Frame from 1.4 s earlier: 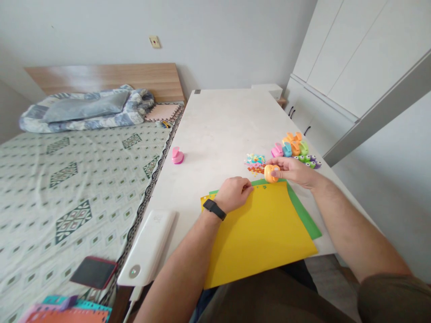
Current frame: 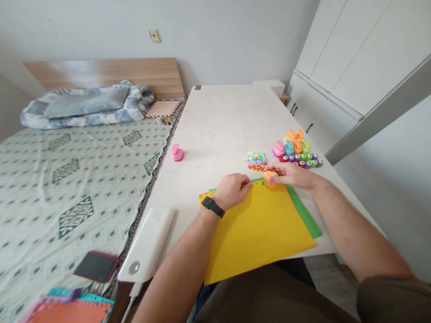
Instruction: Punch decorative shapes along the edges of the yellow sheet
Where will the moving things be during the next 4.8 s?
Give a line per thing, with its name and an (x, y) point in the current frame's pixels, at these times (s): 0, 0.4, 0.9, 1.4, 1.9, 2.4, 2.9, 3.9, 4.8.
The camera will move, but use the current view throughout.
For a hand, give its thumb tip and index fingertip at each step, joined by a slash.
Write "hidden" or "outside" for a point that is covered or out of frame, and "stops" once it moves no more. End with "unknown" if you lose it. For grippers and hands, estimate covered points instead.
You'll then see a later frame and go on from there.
yellow paper sheet: (258, 226) (258, 227) (257, 227) (258, 226) (258, 226) (259, 227) (259, 227) (260, 230) (260, 235)
orange craft punch: (271, 179) (271, 180) (271, 179) (272, 179) (272, 179) (273, 180) (271, 174) (271, 161) (274, 170)
right hand: (270, 181)/(264, 173) (271, 180)/(265, 172) (270, 179)/(265, 172) (270, 179)/(266, 173) (269, 179)/(266, 173) (267, 179)/(267, 174) (271, 172)/(268, 169) (276, 158)/(272, 153) (275, 161)/(271, 165)

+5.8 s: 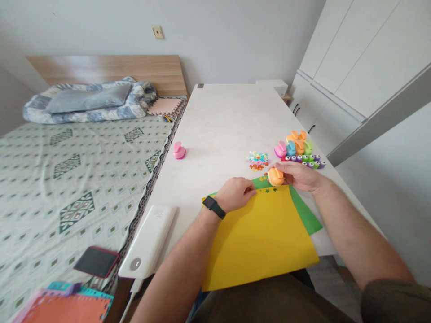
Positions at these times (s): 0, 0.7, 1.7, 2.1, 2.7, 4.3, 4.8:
green paper sheet: (305, 212) (303, 209) (305, 221) stops
orange craft punch: (275, 177) (266, 173) (271, 171) (269, 173) (271, 163) (193, 152) (188, 154)
left hand: (255, 192)/(253, 194) (255, 193)/(253, 195) (257, 193)/(255, 195) (257, 193)/(254, 196) (257, 194)/(254, 195) (255, 196)/(254, 195) (256, 192)/(266, 177)
right hand: (276, 165)/(271, 170) (271, 162)/(264, 168) (274, 160)/(269, 166) (272, 160)/(266, 166) (275, 154)/(270, 158) (187, 148)/(193, 148) (178, 149)/(188, 151)

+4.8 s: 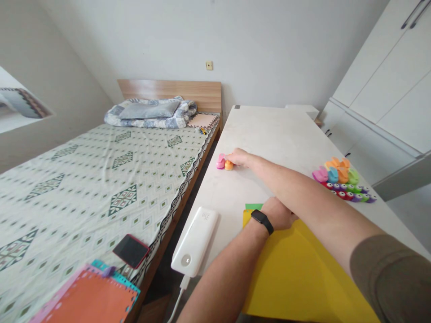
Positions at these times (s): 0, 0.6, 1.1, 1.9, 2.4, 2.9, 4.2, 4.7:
yellow paper sheet: (302, 267) (303, 266) (304, 263) (305, 264) (307, 257) (306, 254) stops
orange craft punch: (333, 164) (333, 164) (333, 164) (340, 143) (334, 191) (336, 197) stops
left hand: (301, 212)/(312, 198) (298, 216)/(294, 216) (298, 215)/(294, 215) (299, 214)/(295, 215) (298, 208)/(294, 211) (296, 205)/(292, 208) stops
right hand: (223, 158)/(230, 161) (244, 154)/(249, 155) (329, 154)/(336, 154) (338, 143)/(343, 145) (335, 189)/(328, 181) (333, 194)/(321, 186) (331, 196)/(319, 191) (331, 194)/(317, 188)

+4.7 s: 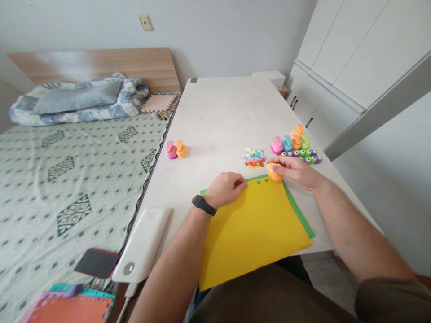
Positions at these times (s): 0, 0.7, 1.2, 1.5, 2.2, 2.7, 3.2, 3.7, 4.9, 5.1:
orange craft punch: (275, 171) (274, 175) (273, 175) (274, 176) (274, 176) (274, 176) (274, 176) (274, 170) (280, 160) (280, 165)
right hand: (274, 168)/(266, 164) (272, 171)/(265, 167) (273, 171)/(265, 166) (273, 171)/(265, 167) (272, 172)/(266, 169) (271, 172)/(267, 170) (269, 172)/(266, 170) (274, 164)/(269, 162) (284, 152)/(279, 152) (283, 154)/(277, 157)

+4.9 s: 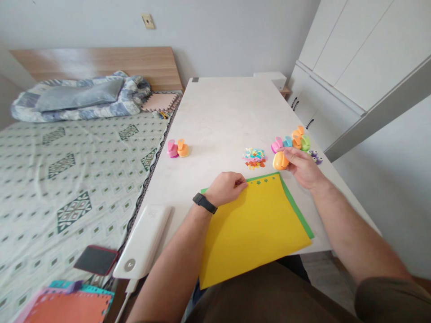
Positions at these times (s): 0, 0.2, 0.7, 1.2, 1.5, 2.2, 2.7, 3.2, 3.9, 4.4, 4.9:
yellow paper sheet: (255, 227) (255, 227) (254, 229) (255, 229) (254, 230) (255, 229) (251, 235) (251, 234) stops
orange craft punch: (281, 161) (281, 165) (269, 167) (270, 162) (270, 163) (241, 151) (194, 147) stops
orange craft punch: (299, 131) (299, 131) (299, 131) (299, 131) (299, 131) (299, 131) (299, 131) (299, 131) (299, 131) (304, 125) (308, 118)
right hand: (285, 152)/(280, 153) (283, 155)/(278, 157) (271, 157)/(269, 162) (273, 153)/(269, 156) (272, 152)/(268, 156) (236, 141)/(243, 142) (187, 137)/(195, 141) (185, 141)/(192, 146) (274, 118)/(278, 118) unknown

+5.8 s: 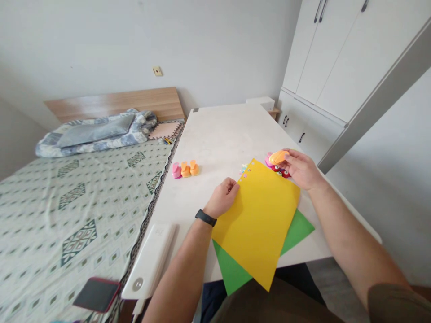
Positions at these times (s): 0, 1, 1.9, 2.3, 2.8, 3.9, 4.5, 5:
yellow paper sheet: (258, 220) (259, 223) (261, 238) (261, 240) (262, 240) (262, 241) (260, 239) (257, 239)
orange craft punch: (278, 158) (271, 162) (253, 175) (252, 177) (253, 178) (252, 178) (264, 168) (263, 167)
left hand: (239, 185)/(238, 189) (248, 189)/(246, 190) (250, 190)/(245, 196) (249, 190)/(246, 196) (250, 191)/(246, 195) (251, 193)/(246, 197) (249, 192)/(244, 198) (245, 192)/(242, 198)
right hand: (287, 155)/(282, 153) (279, 160)/(274, 155) (262, 172)/(256, 165) (257, 179)/(252, 170) (256, 180)/(253, 172) (254, 179)/(253, 172) (268, 165)/(267, 161) (263, 169)/(266, 158)

